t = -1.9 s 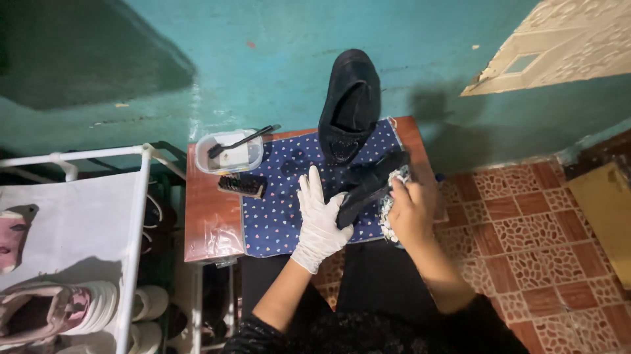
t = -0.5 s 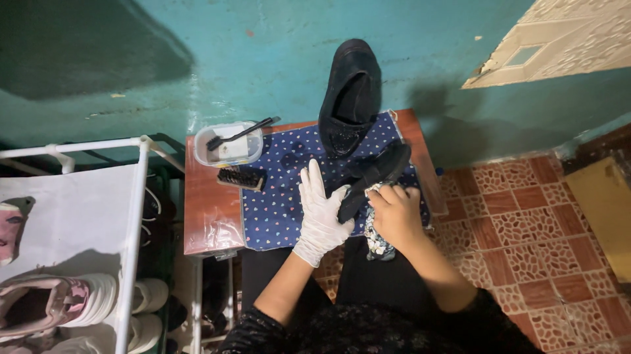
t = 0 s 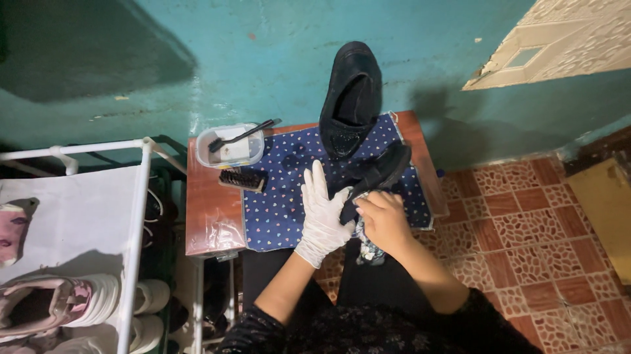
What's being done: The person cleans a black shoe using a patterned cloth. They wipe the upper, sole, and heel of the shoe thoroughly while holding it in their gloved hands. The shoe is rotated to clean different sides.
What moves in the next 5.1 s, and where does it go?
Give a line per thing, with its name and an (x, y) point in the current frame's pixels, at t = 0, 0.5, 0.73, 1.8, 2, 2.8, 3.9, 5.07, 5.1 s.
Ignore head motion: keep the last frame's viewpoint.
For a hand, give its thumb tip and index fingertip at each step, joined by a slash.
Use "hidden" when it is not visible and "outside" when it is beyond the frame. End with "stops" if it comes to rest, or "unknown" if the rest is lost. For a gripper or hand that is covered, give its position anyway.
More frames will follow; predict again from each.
black shoe with strap: (375, 177) (373, 181) (375, 181) (380, 185) (378, 187) (369, 190) (373, 183) stops
floral patterned cloth: (367, 242) (402, 207) (415, 194) (418, 197) (411, 198) (417, 199) (395, 187) (374, 195) (374, 197)
left hand: (348, 222)/(348, 189) (348, 224)/(352, 190) (347, 223)/(352, 191) (364, 212)/(343, 174) (360, 213)/(342, 178) (349, 202)/(327, 194) (348, 219)/(315, 186) (341, 212)/(310, 185) (339, 211)/(310, 186)
right hand: (361, 210)/(357, 204) (413, 187)/(399, 175) (421, 157)/(412, 151) (419, 159)/(416, 156) (399, 166)/(395, 167) (413, 164)/(412, 158) (356, 210)/(350, 205) (350, 210)/(346, 201) (342, 217)/(338, 208)

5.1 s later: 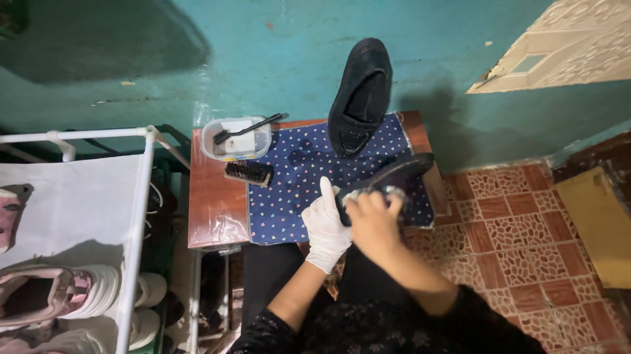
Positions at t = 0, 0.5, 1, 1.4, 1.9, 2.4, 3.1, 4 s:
floral patterned cloth: (385, 196) (377, 225) (387, 214) (435, 200) (418, 202) (410, 206) (415, 205) (419, 205)
left hand: (351, 209)/(324, 182) (352, 217)/(321, 176) (353, 220)/(320, 173) (355, 221)/(321, 172) (354, 219)/(326, 173) (353, 223)/(337, 179) (372, 208)/(349, 188) (370, 224)/(344, 184)
right hand: (352, 215)/(348, 206) (379, 195)/(373, 185) (401, 181)/(398, 172) (456, 157)/(455, 155) (431, 162)/(429, 162) (410, 176)/(405, 172) (408, 171)/(404, 172) (425, 163)/(422, 159)

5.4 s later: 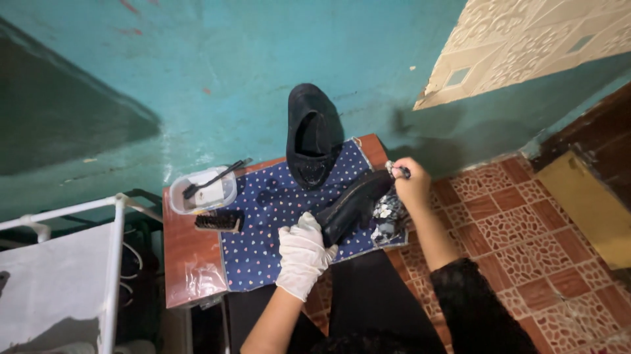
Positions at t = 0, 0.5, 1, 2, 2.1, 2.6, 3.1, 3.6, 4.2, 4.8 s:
black shoe with strap: (353, 206) (351, 207) (351, 207) (351, 208) (347, 210) (350, 208) (337, 224) (341, 229) (340, 229) (332, 212)
floral patterned cloth: (388, 212) (389, 210) (389, 211) (389, 210) (387, 200) (404, 204) (402, 210) (375, 211) (368, 245) (348, 247)
left hand: (335, 250)/(307, 217) (336, 249)/(309, 220) (333, 247)/(303, 214) (335, 245)/(307, 215) (333, 247)/(305, 216) (316, 215)/(310, 214) (303, 229)/(304, 236) (316, 239)/(309, 257) (319, 242)/(310, 244) (316, 223)/(322, 233)
right hand: (393, 168)/(394, 164) (389, 176)/(389, 174) (396, 177)/(402, 165) (397, 174)/(391, 168) (368, 182)/(361, 185) (424, 177)/(423, 170) (413, 179)/(413, 170) (354, 203)/(347, 203) (364, 212)/(364, 208) (342, 214)/(338, 217)

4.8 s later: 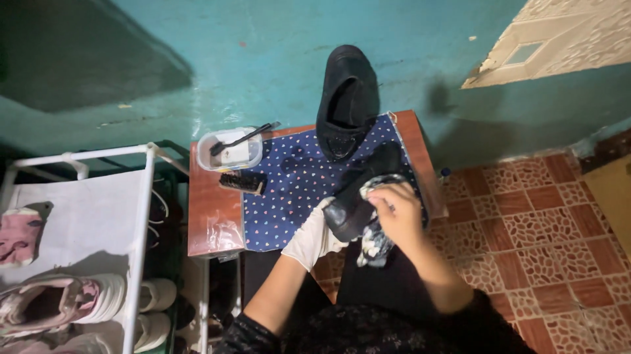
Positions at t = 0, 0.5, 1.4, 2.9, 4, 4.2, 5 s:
black shoe with strap: (360, 190) (380, 199) (369, 214) (379, 205) (365, 208) (357, 221) (356, 232)
floral patterned cloth: (374, 228) (394, 261) (389, 277) (407, 221) (422, 200) (378, 180) (376, 194)
left hand: (342, 199)/(346, 209) (384, 205)/(373, 194) (354, 262)/(350, 210) (392, 231)/(355, 183) (377, 234)/(340, 191) (380, 232)/(360, 194) (392, 246)/(375, 211)
right hand: (371, 195)/(367, 196) (384, 214)/(382, 207) (391, 236)/(390, 231) (413, 174)/(403, 173) (480, 156)/(467, 153) (375, 224)/(361, 207) (368, 220)/(368, 226)

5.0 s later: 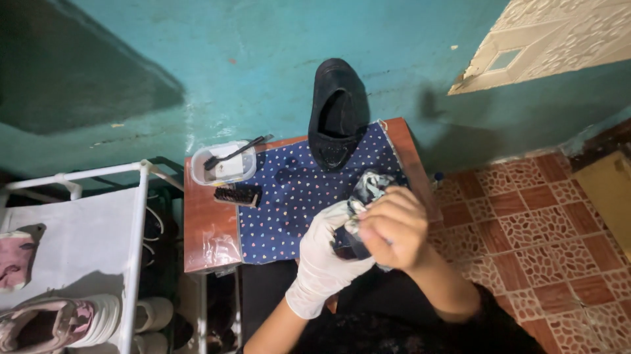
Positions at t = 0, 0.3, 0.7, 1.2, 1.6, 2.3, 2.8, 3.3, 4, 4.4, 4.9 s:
black shoe with strap: (349, 236) (354, 225) (329, 218) (333, 220) (338, 228) (351, 228) (370, 234) (357, 232) (335, 233) (324, 226) (304, 230)
floral patterned cloth: (368, 198) (390, 220) (424, 219) (361, 262) (376, 261) (388, 258) (398, 277) (395, 257) (385, 256) (413, 217) (366, 231)
left hand: (385, 248)/(368, 214) (362, 255)/(333, 210) (331, 253)/(301, 203) (343, 252)/(318, 201) (346, 257)/(325, 200) (358, 260)/(338, 200) (376, 264)/(358, 208) (359, 265)/(340, 214) (338, 259)/(316, 214) (311, 251)/(291, 206) (278, 249)/(261, 214)
right hand: (360, 223)/(361, 230) (429, 175)/(408, 187) (440, 181)/(451, 169) (364, 249)/(350, 225) (381, 254)/(359, 245) (384, 237)/(370, 222) (394, 235)/(412, 224) (387, 215)/(395, 200) (375, 228)/(371, 211) (430, 197)/(430, 178) (374, 209)/(362, 197)

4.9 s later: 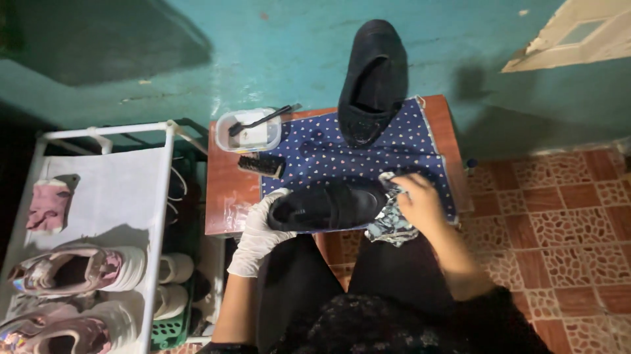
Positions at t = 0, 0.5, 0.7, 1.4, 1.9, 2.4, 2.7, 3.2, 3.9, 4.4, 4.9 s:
black shoe with strap: (327, 206) (323, 206) (326, 205) (335, 198) (347, 186) (352, 188) (355, 179) (362, 183) (365, 178) stops
floral patterned cloth: (391, 214) (375, 207) (388, 203) (418, 191) (393, 193) (399, 197) (414, 194) (400, 207) (384, 217) (351, 215) (350, 214)
left hand: (300, 223)/(285, 186) (299, 230)/(286, 192) (299, 231)/(285, 192) (308, 215)/(293, 196) (325, 192)/(311, 191) (335, 227)/(316, 176) (333, 217)/(318, 176) (345, 216)/(330, 183) (353, 224)/(340, 173) (354, 230)/(343, 184) (350, 233)/(340, 181)
right hand: (402, 193)/(392, 179) (362, 185)/(370, 191) (395, 164)/(393, 174) (457, 156)/(449, 160) (397, 178)/(407, 164) (403, 173)/(413, 164) (436, 163)/(444, 159) (405, 180)/(416, 170) (377, 191)/(382, 178) (348, 221)/(341, 211) (345, 225)/(336, 221)

